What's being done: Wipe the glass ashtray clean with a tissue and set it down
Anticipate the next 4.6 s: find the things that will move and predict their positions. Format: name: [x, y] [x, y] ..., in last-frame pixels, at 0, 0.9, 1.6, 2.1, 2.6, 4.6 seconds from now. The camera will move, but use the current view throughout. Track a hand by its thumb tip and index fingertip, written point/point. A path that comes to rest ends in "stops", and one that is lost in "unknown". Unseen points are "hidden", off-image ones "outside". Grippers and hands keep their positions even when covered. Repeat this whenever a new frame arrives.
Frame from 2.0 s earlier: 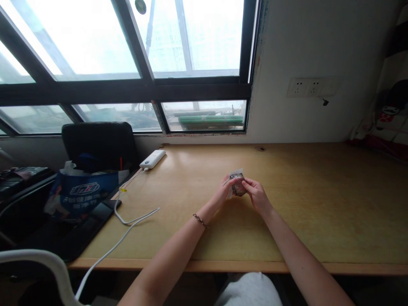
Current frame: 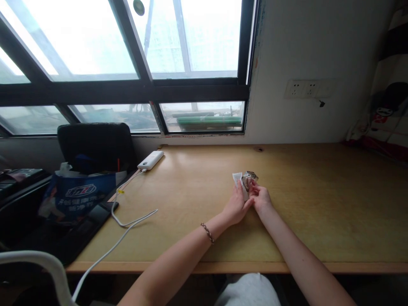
glass ashtray: hidden [253, 186] [254, 185] [260, 183] [252, 186] [252, 189]
white tissue: [240, 182] [242, 176] [242, 183] [248, 185] [243, 180] [250, 183]
left hand: [251, 199]/[241, 179] [244, 193]/[244, 178] [242, 189]/[248, 180] [255, 205]/[251, 184] [249, 196]/[248, 179] [255, 202]/[256, 184]

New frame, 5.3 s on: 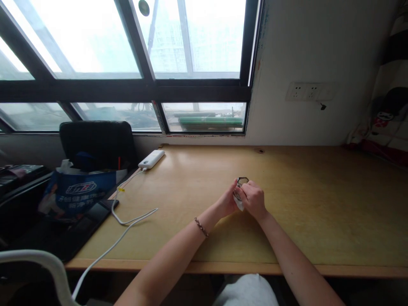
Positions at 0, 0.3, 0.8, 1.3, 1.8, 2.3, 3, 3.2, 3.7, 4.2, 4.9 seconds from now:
white tissue: [238, 201] [233, 192] [234, 194] [247, 191] [244, 190] [245, 190] [244, 188] [246, 190] [246, 182] [233, 180] [233, 193]
left hand: [236, 181]/[247, 189] [230, 177]/[240, 177] [236, 181]/[241, 188] [248, 198]/[254, 191] [247, 203]/[250, 196] [254, 208]/[255, 187] [254, 205]/[246, 192] [253, 206]/[246, 200] [244, 192]/[246, 187] [232, 176]/[239, 181] [234, 182]/[240, 185]
right hand: [238, 189]/[242, 197] [241, 184]/[250, 170] [250, 178]/[247, 177] [253, 178]/[250, 178] [250, 178]/[248, 176] [248, 180]/[247, 177] [252, 178]/[243, 180] [251, 181]/[243, 181] [253, 179]/[248, 177] [256, 178]/[250, 177] [250, 179]/[249, 174]

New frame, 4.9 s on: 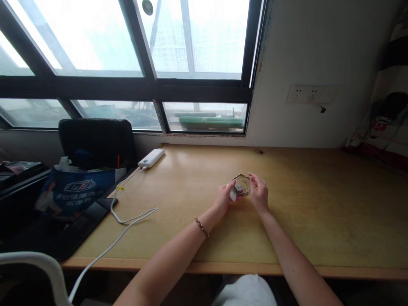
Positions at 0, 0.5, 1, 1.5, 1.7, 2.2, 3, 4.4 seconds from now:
glass ashtray: [242, 185] [241, 178] [278, 166] [286, 167] stops
white tissue: [233, 194] [231, 186] [230, 183] [231, 183] [232, 183] [233, 184] [238, 194] [239, 182]
left hand: [235, 182]/[240, 185] [230, 179]/[236, 181] stops
right hand: [251, 179]/[249, 175] [240, 188]/[237, 184] [276, 172]/[281, 171] [287, 174]/[290, 172] [286, 174]/[289, 171] [271, 169]/[270, 171] [243, 188]/[242, 182] [252, 183]/[254, 181]

